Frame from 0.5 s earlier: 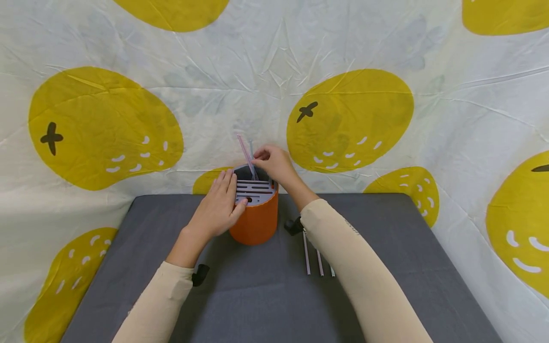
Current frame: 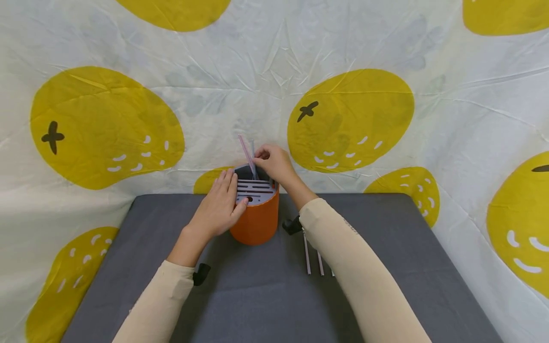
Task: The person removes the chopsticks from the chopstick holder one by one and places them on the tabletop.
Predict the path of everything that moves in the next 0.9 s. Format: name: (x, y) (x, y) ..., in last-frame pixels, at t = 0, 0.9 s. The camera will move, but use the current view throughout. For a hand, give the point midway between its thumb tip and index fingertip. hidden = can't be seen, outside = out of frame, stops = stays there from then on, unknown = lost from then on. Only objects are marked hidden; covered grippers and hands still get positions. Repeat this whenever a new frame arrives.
light blue chopstick: (254, 165) (269, 151)
right hand: (258, 159) (278, 139)

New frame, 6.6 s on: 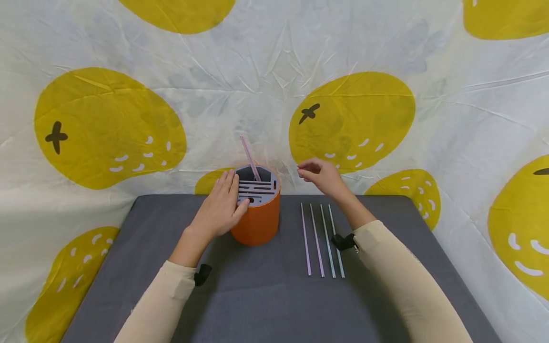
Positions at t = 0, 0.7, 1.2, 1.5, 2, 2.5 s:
pink chopstick: (251, 160) (251, 160) (251, 160) (251, 160) (251, 160) (264, 158)
right hand: (304, 171) (274, 154) (257, 154) (253, 155) (254, 155) (267, 141)

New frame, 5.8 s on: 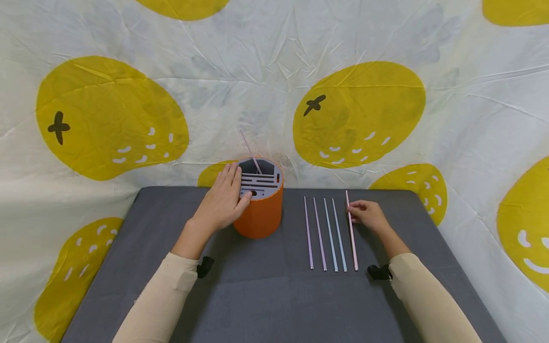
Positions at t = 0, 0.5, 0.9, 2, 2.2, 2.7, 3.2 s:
right hand: (354, 209) (353, 211) (352, 213) (352, 203) (350, 196) (334, 178) (310, 163)

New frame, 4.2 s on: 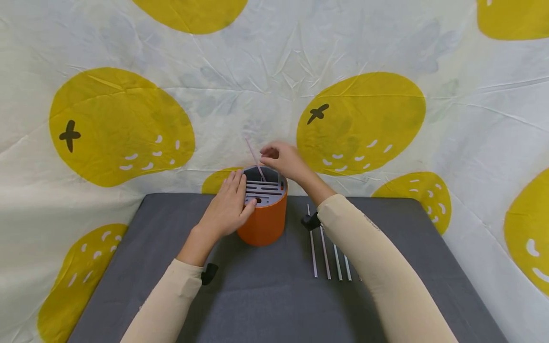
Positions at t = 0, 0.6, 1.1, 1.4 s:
pink chopstick: (256, 160) (256, 160) (260, 161) (271, 148)
right hand: (265, 157) (258, 157) (260, 153) (273, 137)

